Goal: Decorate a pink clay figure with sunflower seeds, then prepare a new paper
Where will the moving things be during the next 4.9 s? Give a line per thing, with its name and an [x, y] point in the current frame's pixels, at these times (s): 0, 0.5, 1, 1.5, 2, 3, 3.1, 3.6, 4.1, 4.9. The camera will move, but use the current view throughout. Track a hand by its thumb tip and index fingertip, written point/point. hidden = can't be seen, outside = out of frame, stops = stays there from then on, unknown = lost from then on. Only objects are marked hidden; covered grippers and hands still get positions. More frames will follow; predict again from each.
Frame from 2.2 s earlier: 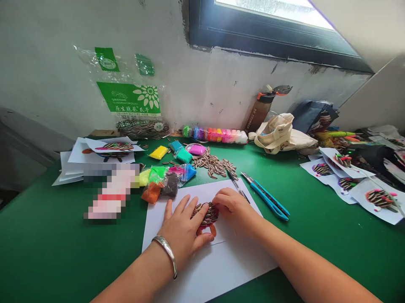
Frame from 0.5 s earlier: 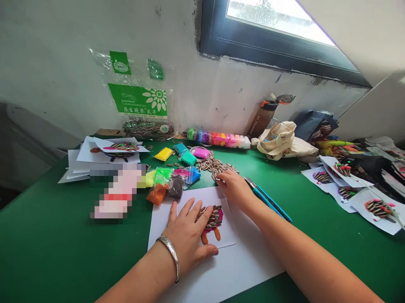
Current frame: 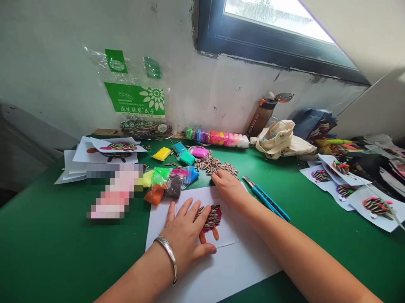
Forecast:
right hand: [220, 182]/[214, 185] [225, 208]/[222, 211] [224, 207]/[221, 213] [222, 209]/[219, 215] [223, 210]/[222, 216] [227, 181]/[225, 184] [228, 181]/[224, 183] [227, 209]/[223, 213] [226, 212]/[222, 217] [227, 211]/[226, 217]

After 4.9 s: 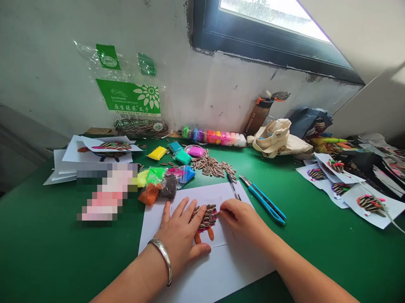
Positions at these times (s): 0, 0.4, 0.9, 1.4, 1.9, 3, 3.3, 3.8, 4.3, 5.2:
striped sunflower seed: hidden hidden hidden hidden hidden [223, 209] [223, 204] [224, 201] [224, 195] [215, 229]
left hand: [206, 246]/[205, 209] [205, 244]/[205, 209] [204, 243]/[206, 208] [197, 232]/[200, 205] [181, 217]/[187, 209] [190, 261]/[197, 208] [190, 255]/[197, 206] [187, 245]/[200, 210] [187, 243]/[200, 209] [189, 235]/[196, 208]
right hand: [223, 211]/[222, 216] [221, 212]/[220, 218] [229, 204]/[227, 208] [226, 209]/[224, 213] [236, 178]/[231, 181] [228, 210]/[224, 212] [227, 206]/[223, 206] [227, 204]/[224, 202] [227, 197]/[224, 197] [223, 232]/[218, 234]

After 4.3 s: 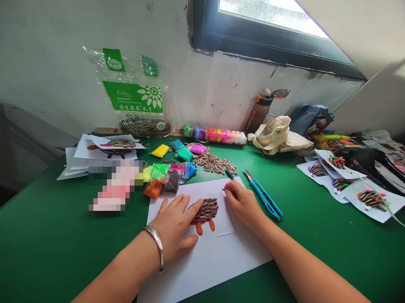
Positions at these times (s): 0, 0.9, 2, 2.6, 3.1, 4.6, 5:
striped sunflower seed: [224, 189] [216, 220] [214, 218] [207, 224] [203, 219] stops
left hand: [189, 233]/[202, 202] [191, 226]/[198, 201] [192, 227]/[198, 201] [191, 226]/[198, 201] [194, 227]/[199, 202] [192, 224]/[198, 200] [192, 224]/[198, 200]
right hand: [227, 191]/[224, 191] [223, 223]/[219, 225] [220, 220]/[218, 228] [216, 226]/[211, 233] [210, 219]/[206, 228] [208, 222]/[206, 231] [209, 223]/[207, 230]

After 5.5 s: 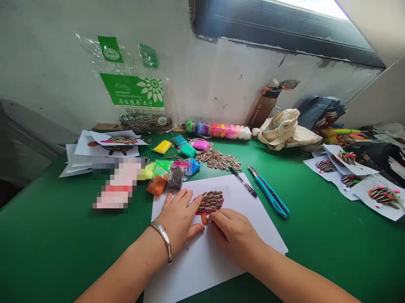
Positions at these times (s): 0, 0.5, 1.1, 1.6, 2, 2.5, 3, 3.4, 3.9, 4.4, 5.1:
right hand: [216, 221]/[211, 226] [215, 220]/[213, 230] [206, 223]/[206, 234] [217, 219]/[209, 224] [216, 223]/[211, 229] [214, 224]/[210, 230] [214, 223]/[208, 228] [211, 224]/[207, 229] [213, 223]/[208, 228] [214, 223]/[211, 231] [217, 224]/[216, 235]

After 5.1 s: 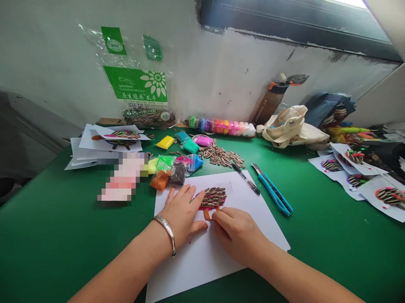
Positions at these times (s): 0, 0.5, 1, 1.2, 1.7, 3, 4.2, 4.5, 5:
striped sunflower seed: [211, 219] [210, 219] [209, 219] [210, 219] [224, 212] [222, 219] [222, 216] stops
right hand: [219, 219]/[218, 230] [218, 220]/[216, 230] [217, 220]/[217, 231] [218, 219]/[217, 230] [233, 214]/[226, 219] [229, 221]/[228, 228] stops

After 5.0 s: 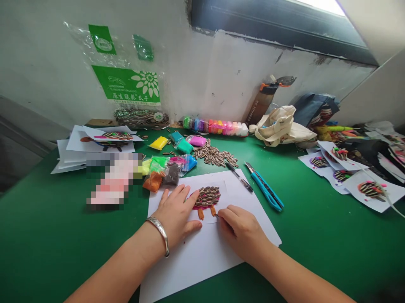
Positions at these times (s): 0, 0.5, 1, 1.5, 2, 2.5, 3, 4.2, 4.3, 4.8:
right hand: [225, 218]/[222, 226] [224, 217]/[221, 225] [223, 217]/[221, 226] [223, 218]/[218, 222] [227, 212]/[222, 215] [226, 213]/[221, 215] [221, 210]/[216, 216] stops

